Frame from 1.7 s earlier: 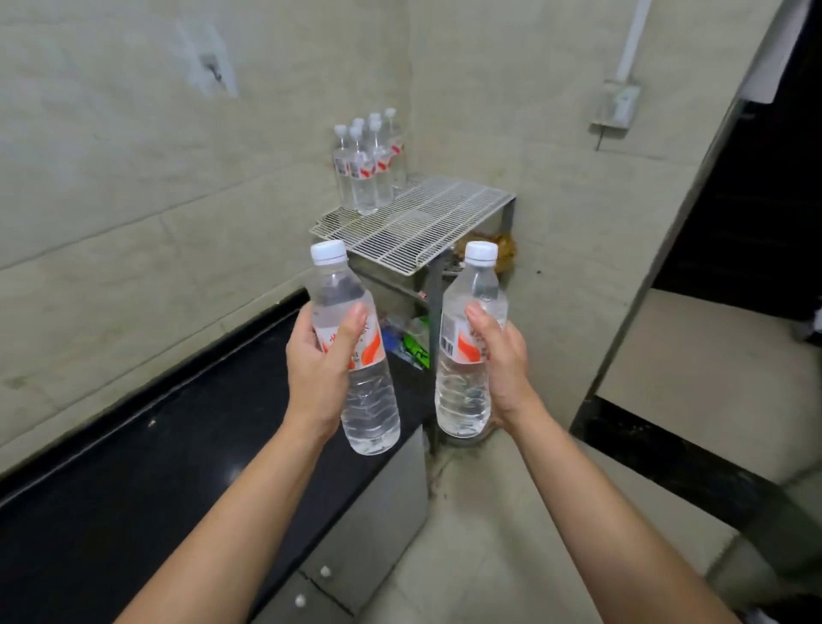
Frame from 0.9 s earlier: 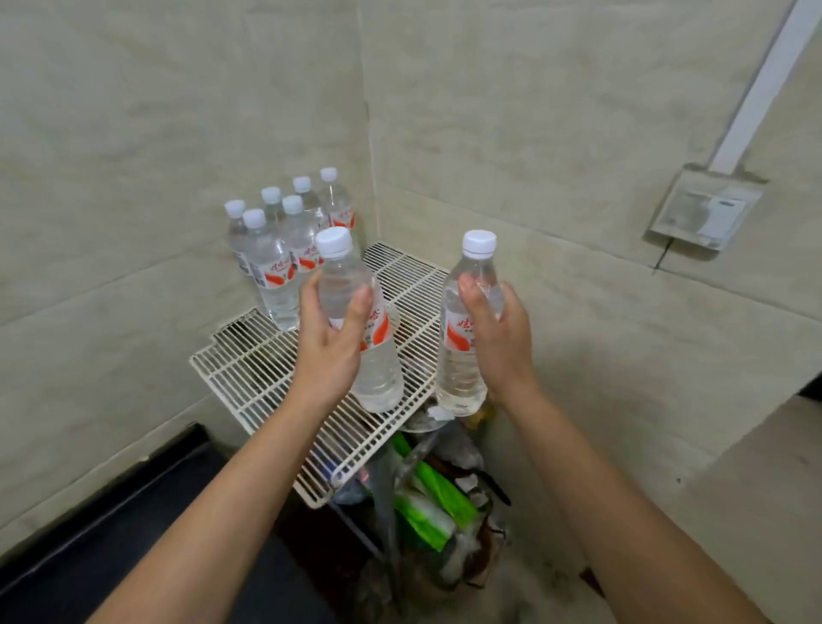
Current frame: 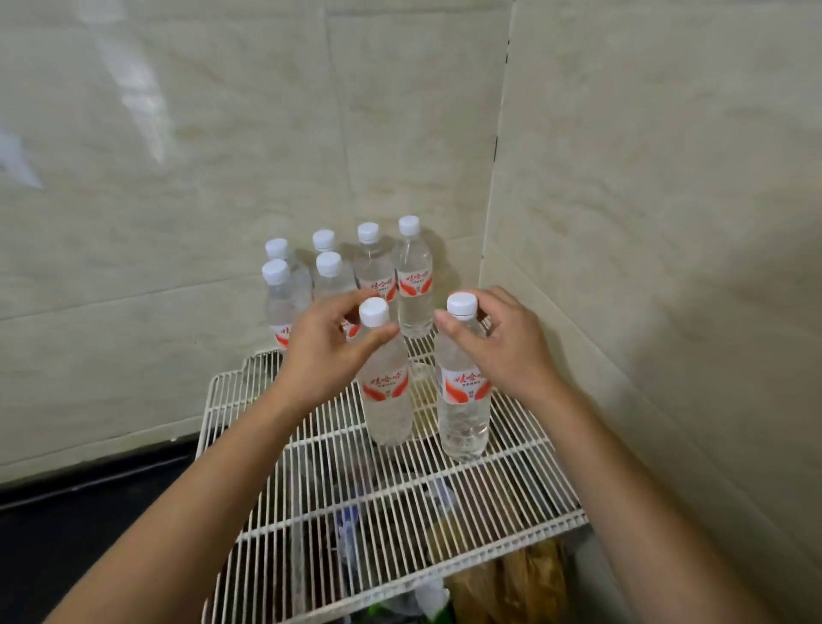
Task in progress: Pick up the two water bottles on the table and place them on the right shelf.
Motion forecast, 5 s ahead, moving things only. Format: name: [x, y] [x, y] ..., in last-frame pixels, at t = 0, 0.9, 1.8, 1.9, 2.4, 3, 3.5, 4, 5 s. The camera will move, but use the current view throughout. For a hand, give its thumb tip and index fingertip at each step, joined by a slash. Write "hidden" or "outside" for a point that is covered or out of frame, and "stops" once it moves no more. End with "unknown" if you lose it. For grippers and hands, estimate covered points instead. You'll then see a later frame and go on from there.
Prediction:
clear water bottle with white cap: [384, 376] [384, 311] [387, 301] stops
clear water bottle with white cap: [462, 378] [423, 302] stops
left hand: [394, 327]/[383, 297] [391, 267]/[376, 241] outside outside unknown
right hand: [440, 316]/[448, 308] [406, 254]/[415, 245] [114, 451]/[112, 365] outside unknown

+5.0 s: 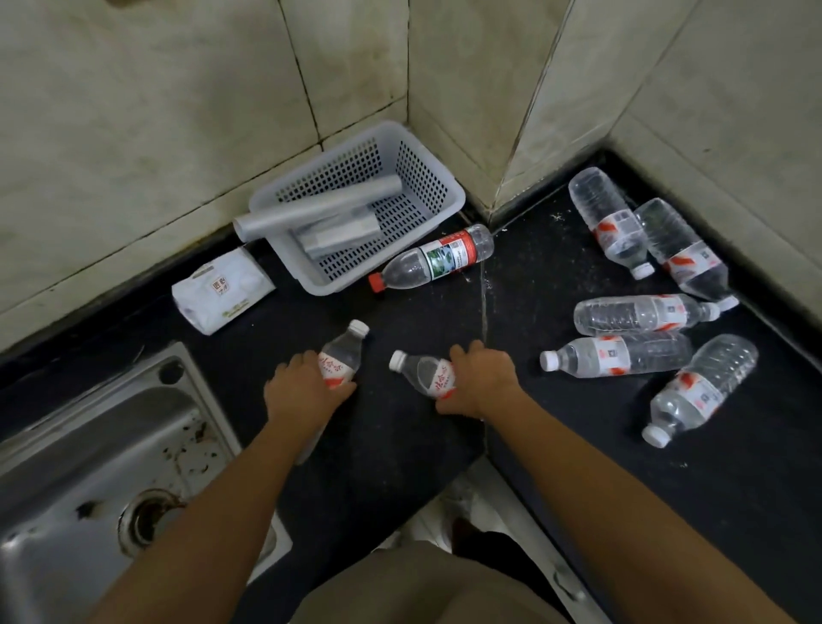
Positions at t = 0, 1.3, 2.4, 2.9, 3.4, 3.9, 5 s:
clear water bottle with white cap: [329, 380] [497, 243] hidden hidden hidden hidden hidden
clear water bottle with white cap: [443, 378] [731, 318] hidden hidden hidden hidden hidden
left hand: [355, 384]/[314, 365] [568, 147]/[520, 152] unknown
right hand: [437, 403]/[456, 356] outside/[753, 241] unknown

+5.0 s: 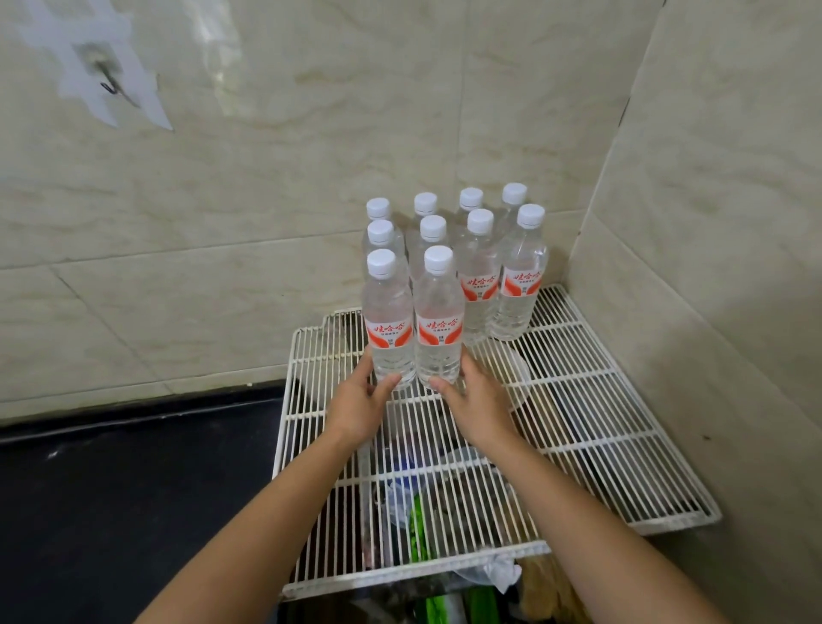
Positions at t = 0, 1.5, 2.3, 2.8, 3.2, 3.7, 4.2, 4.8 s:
left hand: [398, 373]/[386, 342] outside outside outside outside outside outside outside
right hand: [429, 377]/[448, 341] outside outside outside outside outside outside outside

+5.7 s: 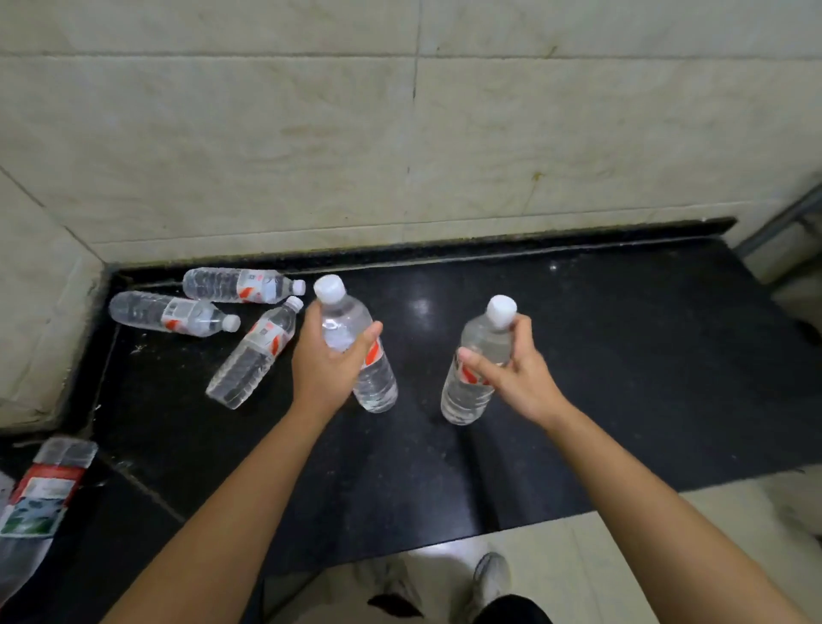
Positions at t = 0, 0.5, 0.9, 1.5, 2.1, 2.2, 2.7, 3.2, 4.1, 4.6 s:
clear water bottle with white cap: [357, 345] [667, 305] outside outside outside outside outside outside outside outside
clear water bottle with white cap: [478, 363] outside outside outside outside outside outside outside outside outside
left hand: [379, 325]/[347, 303] outside/[777, 248] outside outside outside outside outside outside outside outside
right hand: [461, 354]/[491, 322] outside outside outside outside outside outside outside outside outside

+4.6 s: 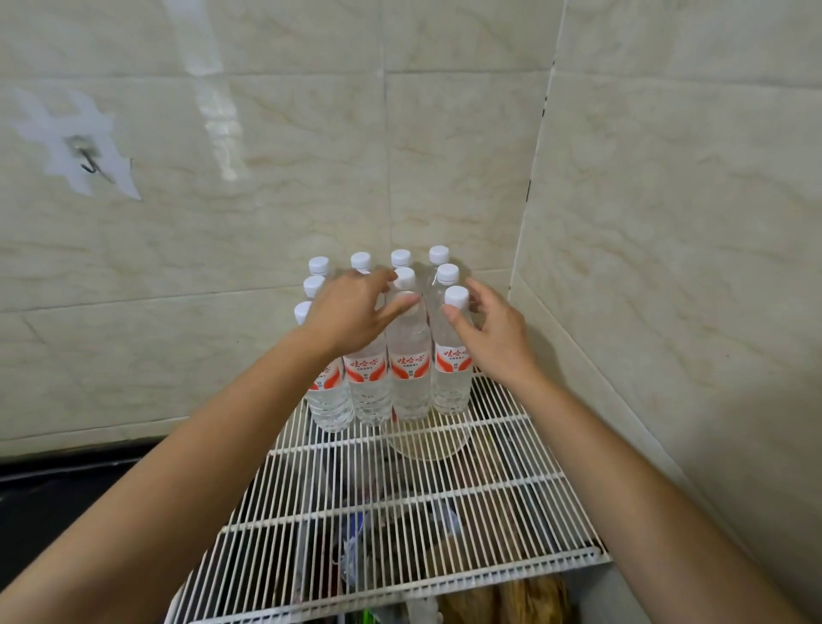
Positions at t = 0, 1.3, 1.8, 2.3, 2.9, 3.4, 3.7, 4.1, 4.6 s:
right hand: [447, 304]/[462, 279] outside outside outside outside outside outside outside outside

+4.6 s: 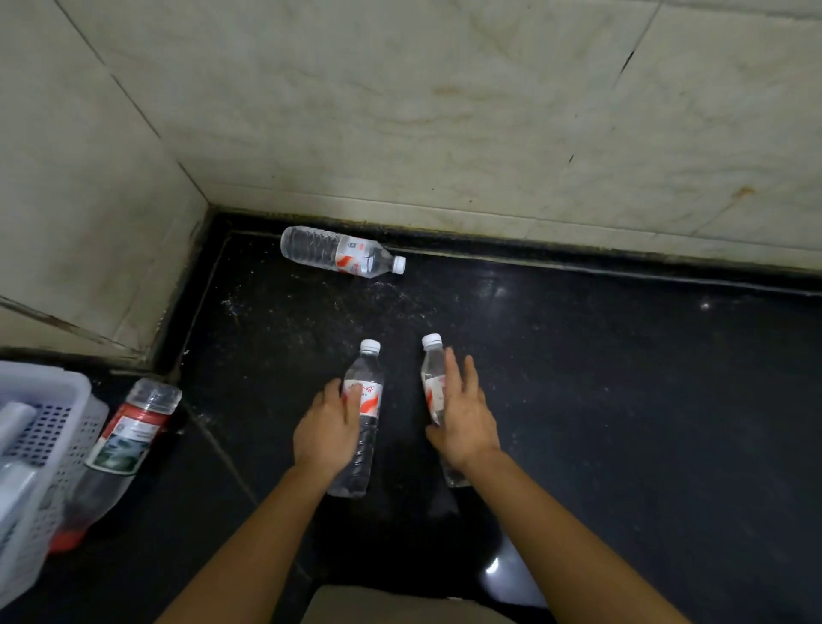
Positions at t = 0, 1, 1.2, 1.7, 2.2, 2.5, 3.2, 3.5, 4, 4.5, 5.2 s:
clear water bottle with white cap: [357, 418] [360, 426] [362, 428] [557, 340] outside hidden outside outside outside outside outside
clear water bottle with white cap: [444, 410] [484, 411] [500, 410] [700, 373] outside hidden hidden outside outside outside outside
left hand: [356, 389]/[341, 387] [383, 413]/[351, 404] [384, 417]/[356, 403] [582, 370]/[545, 294] outside unknown
right hand: [433, 429]/[451, 350] [460, 400]/[499, 373] [478, 395]/[508, 386] [678, 387]/[762, 349] outside unknown

